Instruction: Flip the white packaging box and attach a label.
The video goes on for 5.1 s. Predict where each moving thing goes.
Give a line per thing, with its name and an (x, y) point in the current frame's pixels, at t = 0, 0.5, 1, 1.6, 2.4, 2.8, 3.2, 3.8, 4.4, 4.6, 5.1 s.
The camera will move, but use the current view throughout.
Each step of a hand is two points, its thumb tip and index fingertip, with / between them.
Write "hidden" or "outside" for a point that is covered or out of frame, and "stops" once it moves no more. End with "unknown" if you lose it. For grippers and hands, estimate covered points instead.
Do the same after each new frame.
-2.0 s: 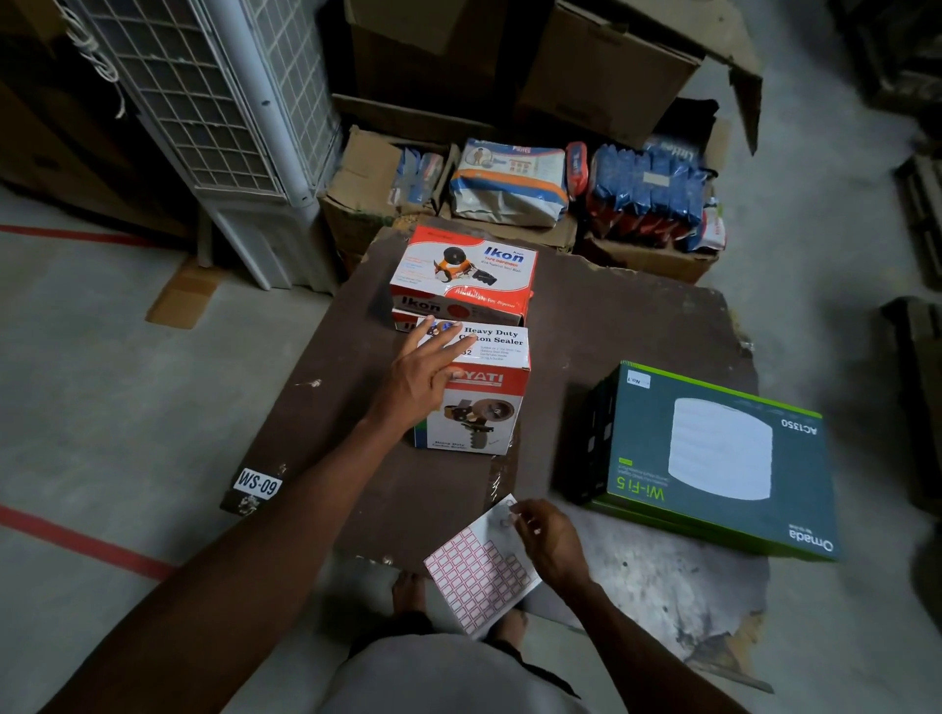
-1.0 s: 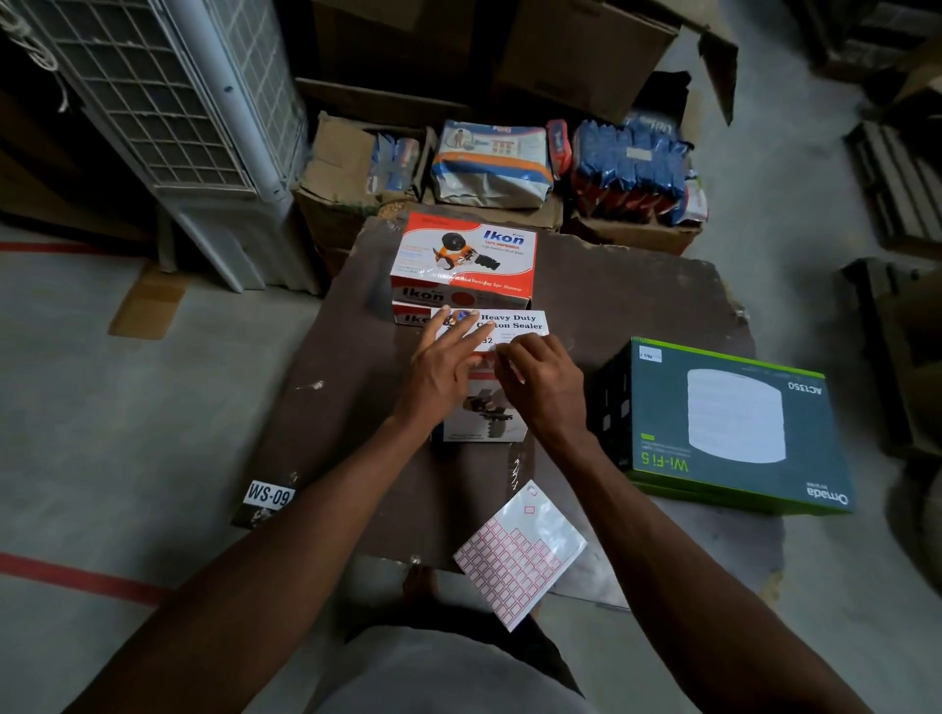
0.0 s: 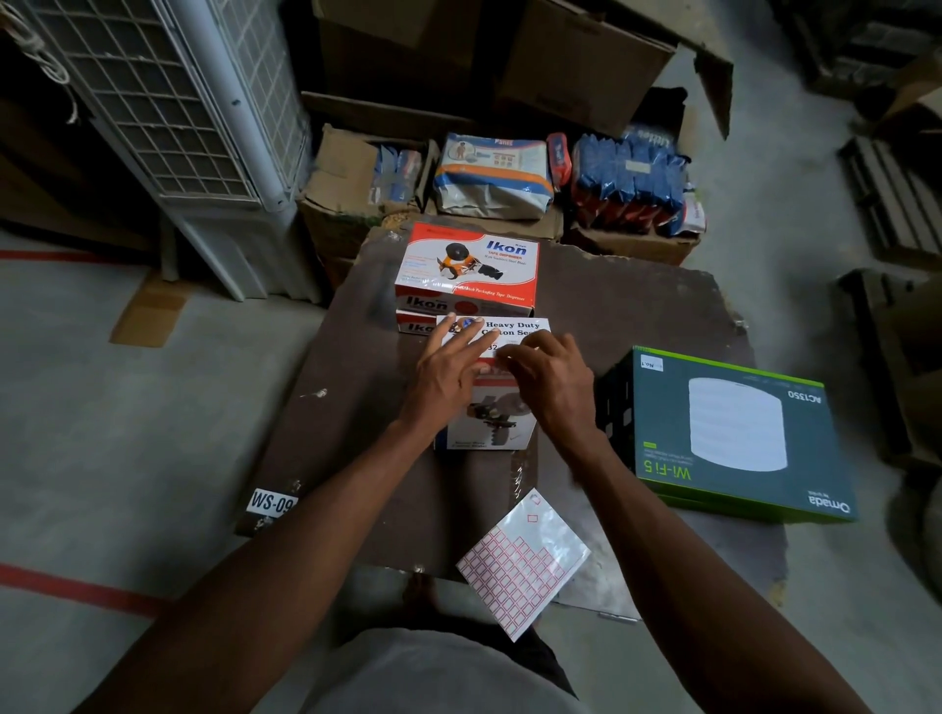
white Khyati carton sealer box: (490, 381) (491, 381) (489, 382) (486, 383) (467, 414) (496, 382) (628, 358) (752, 415) (742, 419) stops
left hand: (476, 364)/(490, 329) (475, 363)/(490, 329) (474, 360)/(487, 329) (462, 418)/(426, 366) (433, 426)/(387, 385) (461, 385)/(423, 342) (600, 366)/(571, 301) (742, 412)/(715, 352) (731, 415)/(706, 363) (738, 414)/(714, 362) (707, 418)/(684, 366)
right hand: (507, 364)/(508, 349) (505, 359)/(500, 346) (500, 383)/(501, 319) (498, 387)/(499, 318) (529, 380)/(534, 374) (567, 370)/(570, 368) (709, 357)/(724, 337) (849, 417)/(876, 390) (839, 425)/(863, 398) (838, 424)/(858, 398) (832, 413)/(864, 394)

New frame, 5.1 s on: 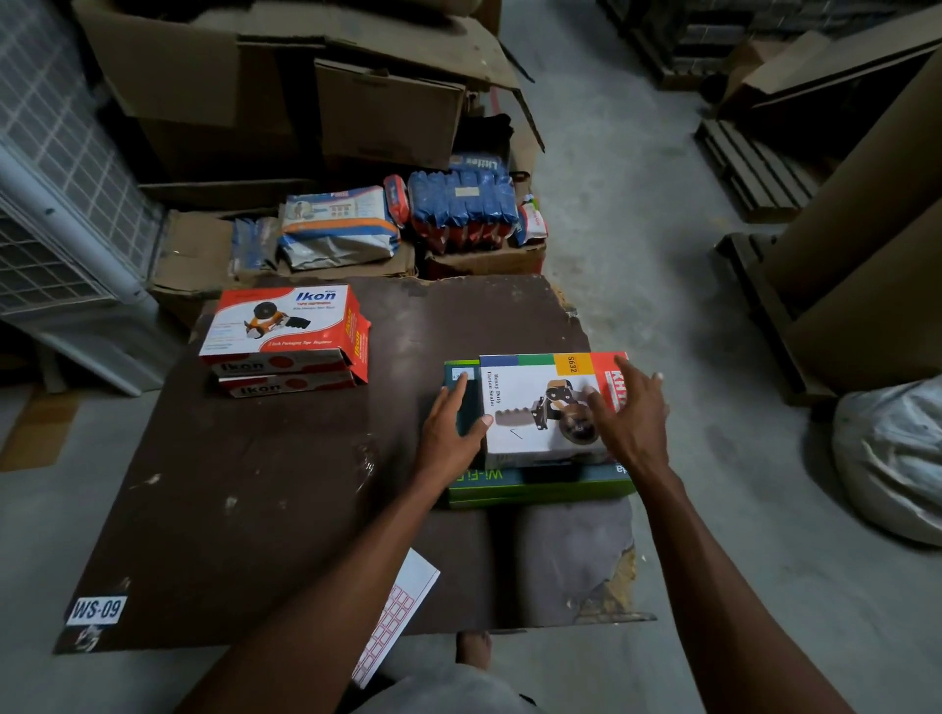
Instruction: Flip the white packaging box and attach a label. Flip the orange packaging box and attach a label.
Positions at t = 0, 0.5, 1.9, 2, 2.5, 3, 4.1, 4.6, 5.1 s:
white Khyati carton sealer box: (553, 408) (578, 405) stops
orange Ikon tape dispenser box: (283, 328) (283, 328) (282, 328) (278, 330) (246, 361) (234, 416) (249, 471) (258, 467) (272, 464)
left hand: (487, 417)/(462, 373) (346, 468)/(319, 433) (301, 355)/(263, 337) (293, 358)/(258, 341) (243, 408)/(202, 376) (158, 429)/(158, 404) (208, 467)/(168, 414) (243, 459)/(231, 397) (239, 458)/(237, 403)
right hand: (589, 387)/(620, 362) (387, 466)/(383, 429) (295, 309)/(313, 281) (296, 314)/(320, 292) (282, 351)/(301, 340) (257, 409)/(262, 399) (238, 471)/(251, 419) (257, 454)/(263, 413) (317, 454)/(320, 430)

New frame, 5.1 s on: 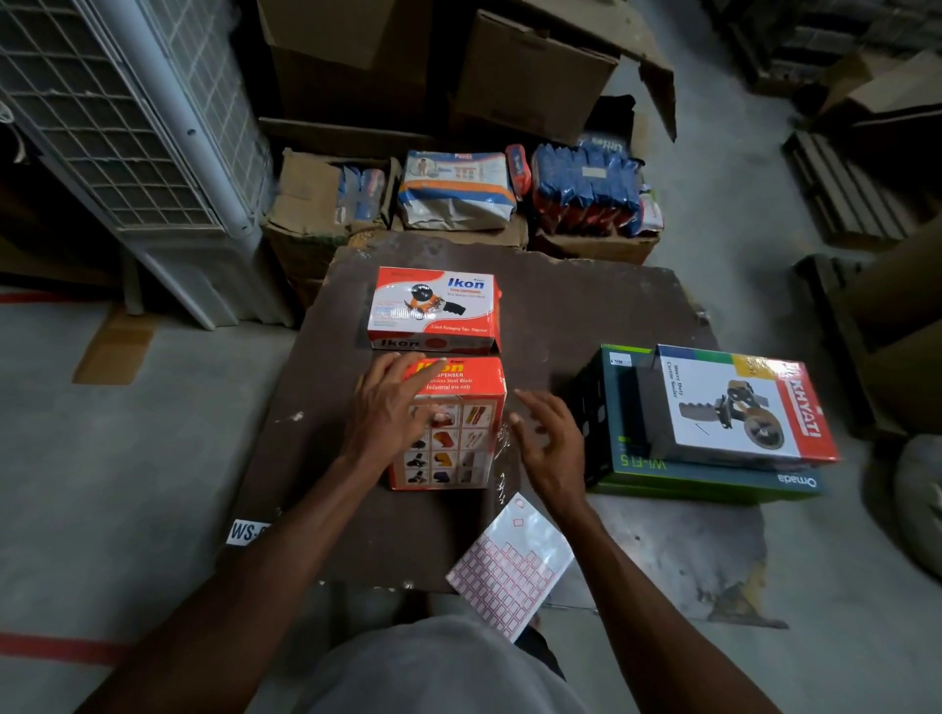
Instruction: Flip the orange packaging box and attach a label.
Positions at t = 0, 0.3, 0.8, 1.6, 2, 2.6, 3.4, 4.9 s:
small sticker label: hidden hidden hidden hidden hidden hidden (518, 486) (456, 398)
right hand: (513, 419)/(515, 395) (535, 512)/(525, 510) (523, 526)/(523, 534) (525, 550)/(525, 538) (518, 539)/(520, 533) (514, 527)/(512, 521) (521, 487)/(517, 492) (458, 401)/(461, 397)

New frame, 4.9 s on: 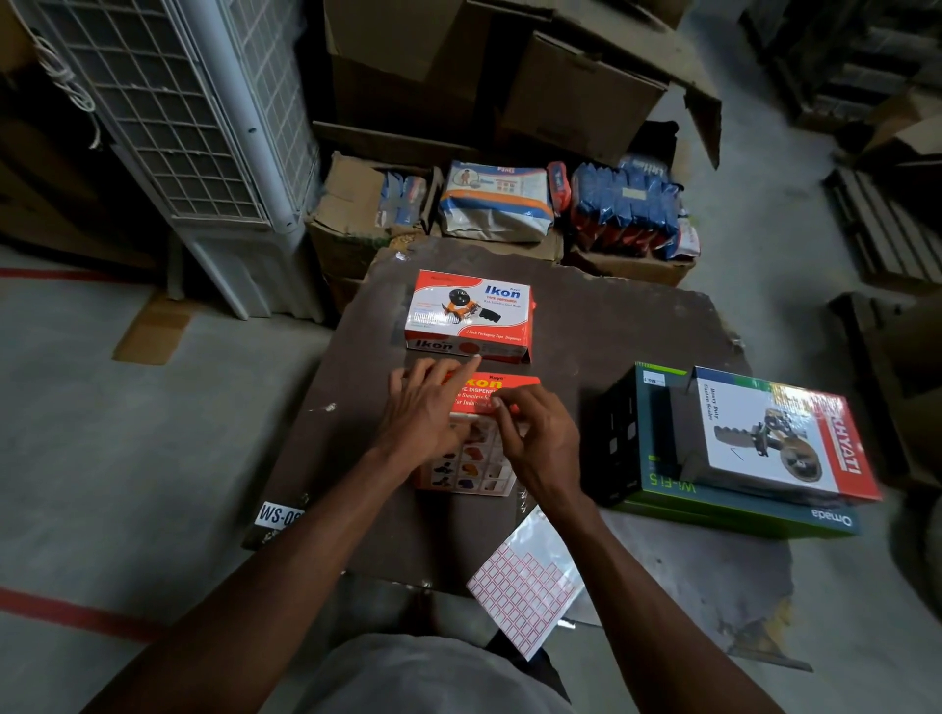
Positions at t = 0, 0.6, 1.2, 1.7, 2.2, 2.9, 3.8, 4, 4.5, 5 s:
orange Ikon tape dispenser box: (474, 431) (476, 430) (478, 429) (477, 430) (477, 430) (474, 432) (472, 427) (474, 428) (488, 404) (457, 424)
left hand: (472, 424)/(472, 355) (468, 423)/(477, 361) (477, 416)/(478, 356) (474, 416)/(478, 359) (479, 416)/(478, 356) (465, 422)/(475, 368) (459, 423)/(452, 364) (457, 427)/(434, 356) (460, 419)/(435, 357) (478, 449)/(469, 381)
right hand: (498, 403)/(501, 399) (495, 402)/(496, 398) (480, 427)/(487, 403) (487, 418)/(484, 403) (483, 416)/(484, 403) (489, 428)/(477, 401) (463, 434)/(469, 368) (469, 430)/(466, 370) (458, 400)/(477, 340) (515, 409)/(523, 403)

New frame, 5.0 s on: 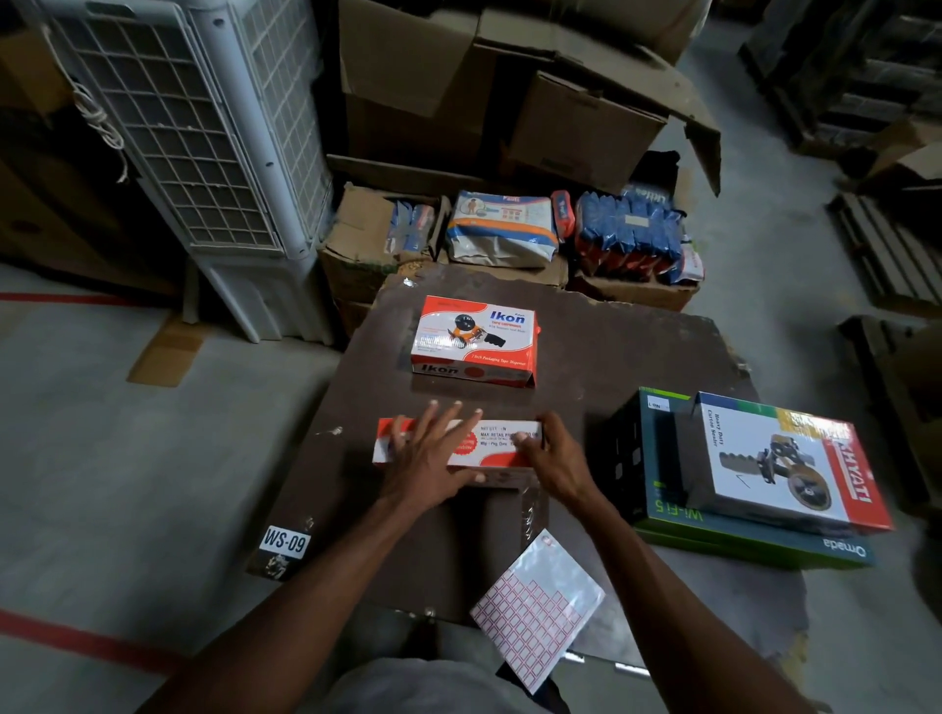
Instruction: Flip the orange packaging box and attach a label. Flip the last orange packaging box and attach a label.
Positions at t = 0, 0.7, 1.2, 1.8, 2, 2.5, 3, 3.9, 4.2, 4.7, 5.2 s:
orange Ikon tape dispenser box: (461, 449) (475, 478) (472, 488) (502, 438) (548, 411) (722, 403) (795, 441) (786, 445) (789, 444) (809, 448) (809, 448)
left hand: (481, 474)/(472, 406) (443, 463)/(438, 446) (442, 491)/(432, 457) (480, 461)/(451, 412) (529, 441)/(500, 386) (724, 418)/(684, 367) (771, 438)/(769, 403) (768, 444)/(765, 407) (771, 447)/(753, 396) (688, 449)/(661, 405) (502, 489)/(479, 457)
right hand: (518, 434)/(526, 428) (522, 459)/(527, 468) (509, 499)/(524, 462) (542, 447)/(566, 406) (597, 424)/(625, 378) (820, 406)/(833, 371) (899, 439)/(896, 407) (902, 438)/(894, 414) (907, 434)/(902, 414) (840, 448)/(833, 428) (536, 476)/(534, 450)

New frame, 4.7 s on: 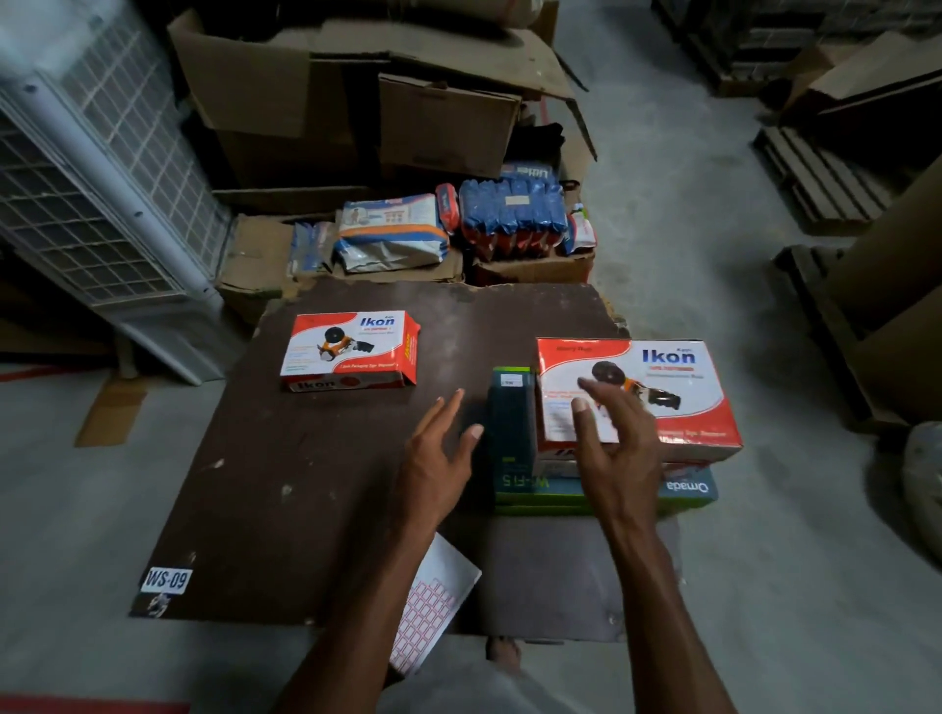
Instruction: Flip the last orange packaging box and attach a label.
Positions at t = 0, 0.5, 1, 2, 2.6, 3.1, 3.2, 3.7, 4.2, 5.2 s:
orange Ikon tape dispenser box: (349, 349) (349, 349) (349, 349) (342, 378) (333, 401) (327, 419) (322, 414) (322, 438) (322, 442) (334, 441)
left hand: (476, 426)/(456, 388) (331, 494)/(315, 466) (341, 415)/(331, 394) (344, 413)/(323, 392) (319, 438)/(293, 390) (286, 447)/(270, 377) (285, 444)/(267, 380) (286, 437)/(256, 384) (285, 428)/(295, 393) (294, 436)/(316, 400)
right hand: (583, 402)/(584, 383) (361, 476)/(367, 450) (350, 388)/(356, 370) (364, 384)/(372, 363) (356, 407)/(357, 400) (342, 381)/(340, 409) (336, 386)/(333, 397) (326, 426)/(337, 388) (321, 434)/(330, 389) (365, 440)/(364, 414)

